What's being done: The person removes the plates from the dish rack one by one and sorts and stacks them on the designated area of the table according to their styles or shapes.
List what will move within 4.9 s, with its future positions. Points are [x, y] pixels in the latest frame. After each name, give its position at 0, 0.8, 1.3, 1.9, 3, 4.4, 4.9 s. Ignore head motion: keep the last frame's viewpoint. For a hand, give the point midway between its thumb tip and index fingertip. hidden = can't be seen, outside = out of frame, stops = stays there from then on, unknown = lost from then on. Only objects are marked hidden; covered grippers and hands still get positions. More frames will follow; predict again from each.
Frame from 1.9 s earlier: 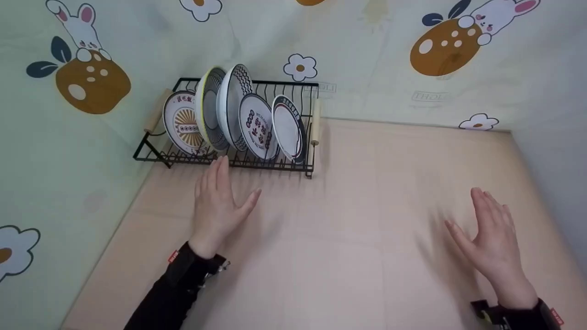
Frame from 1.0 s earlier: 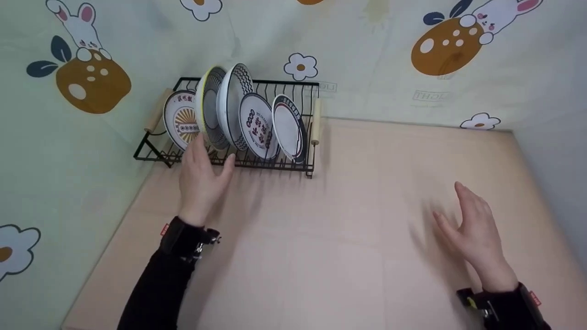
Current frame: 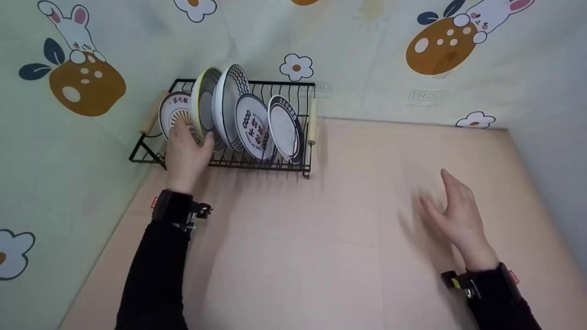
yellow-rimmed blue striped plate: [207, 108] [207, 108] [207, 108] [207, 108] [183, 86] [146, 87] [176, 97]
left hand: [193, 127] [198, 129] [196, 130] [194, 130] [169, 116] [143, 123] [162, 136]
right hand: [430, 188] [414, 182] [405, 181] [392, 179] [378, 180] [388, 173] [382, 171]

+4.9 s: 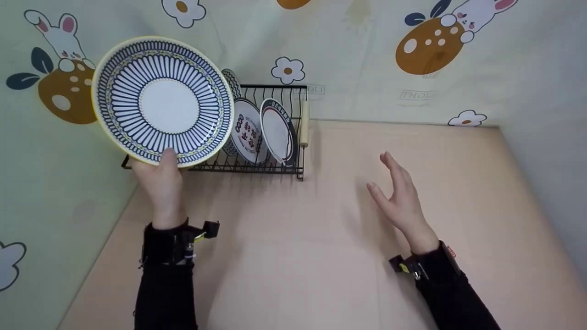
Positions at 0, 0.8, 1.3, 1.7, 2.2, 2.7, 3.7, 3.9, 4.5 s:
yellow-rimmed blue striped plate: [165, 103] [233, 120] [267, 130] [288, 138] [310, 149] [326, 159] [353, 169] [360, 172] [381, 175]
left hand: [153, 141] [210, 151] [238, 156] [257, 161] [278, 168] [292, 175] [311, 179] [303, 184] [284, 188]
right hand: [374, 171] [370, 170] [370, 171] [368, 170] [366, 170] [365, 173] [393, 175] [400, 177] [419, 183]

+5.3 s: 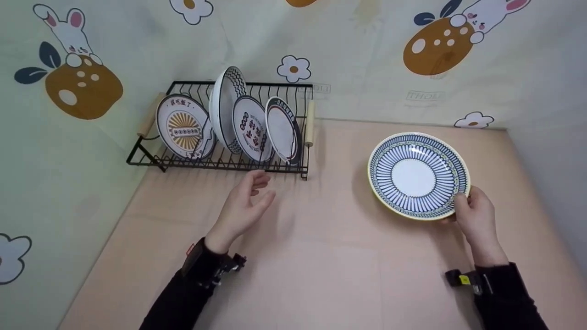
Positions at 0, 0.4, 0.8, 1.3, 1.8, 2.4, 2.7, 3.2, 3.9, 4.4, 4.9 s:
yellow-rimmed blue striped plate: [418, 176] [434, 175] [446, 175] [460, 174] [467, 173] [472, 173] stops
left hand: [267, 185] [255, 184] [243, 177] [225, 166] [209, 152] [205, 143] [207, 140] [212, 135] [212, 132] [214, 127] [218, 123]
right hand: [456, 194] [470, 195] [481, 199] [493, 201] [496, 201] [501, 204] [501, 204] [498, 205] [520, 201] [521, 195] [514, 187]

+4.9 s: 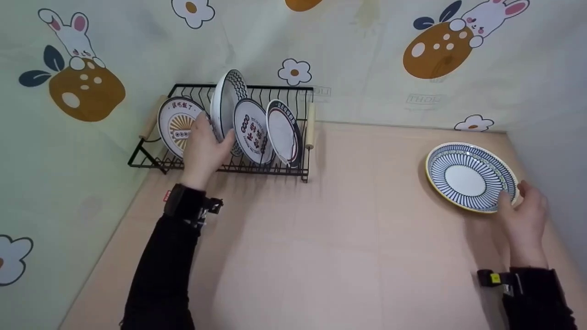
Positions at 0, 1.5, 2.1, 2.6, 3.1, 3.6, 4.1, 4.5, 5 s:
white plate with black wavy border: [229, 111] [230, 111] [229, 111] [230, 111] [230, 111] [226, 113] [222, 112] [212, 111] [194, 109]
left hand: [219, 126] [219, 124] [217, 130] [216, 131] [216, 130] [209, 131] [203, 133] [189, 134] [169, 137]
right hand: [514, 190] [463, 181] [451, 182] [440, 180] [427, 179] [417, 180] [414, 181] stops

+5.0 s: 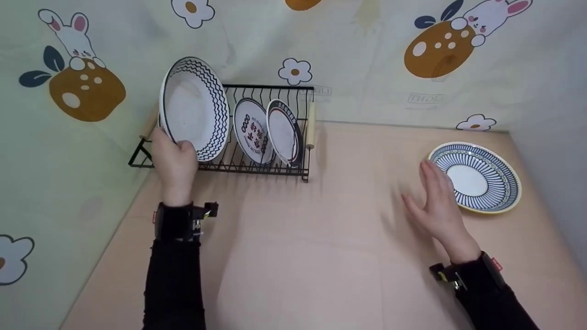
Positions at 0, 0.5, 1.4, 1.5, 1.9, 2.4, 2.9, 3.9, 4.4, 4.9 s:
white plate with black wavy border: [194, 109] [185, 106] [221, 119] [228, 122] [252, 128] [277, 137] [306, 149] [338, 170] [344, 174] [347, 176]
left hand: [169, 137] [159, 137] [197, 150] [202, 152] [223, 155] [247, 160] [273, 167] [301, 181] [305, 184] [310, 185]
right hand: [411, 182] [409, 181] [407, 179] [407, 179] [404, 179] [397, 177] [391, 179] [380, 178] [384, 184] [386, 187]

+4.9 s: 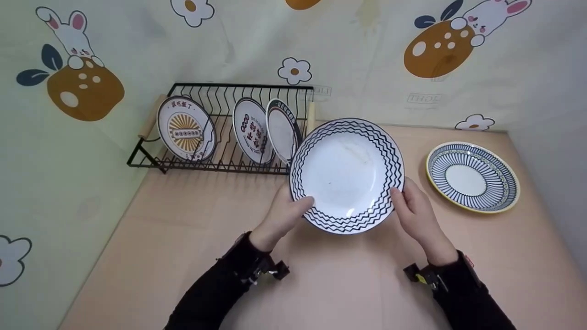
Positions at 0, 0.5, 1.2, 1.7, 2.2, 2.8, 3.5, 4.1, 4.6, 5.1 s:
white plate with black wavy border: [347, 176] [353, 180] [365, 180] [380, 178] [391, 178] [403, 178] [422, 180] [438, 179] [452, 175] [465, 175]
left hand: [310, 185] [320, 187] [325, 191] [314, 197] [301, 195] [284, 194] [268, 194] [256, 189] [242, 178] [230, 165]
right hand: [386, 187] [391, 189] [403, 190] [417, 191] [426, 192] [439, 195] [457, 200] [475, 201] [487, 203] [496, 203]

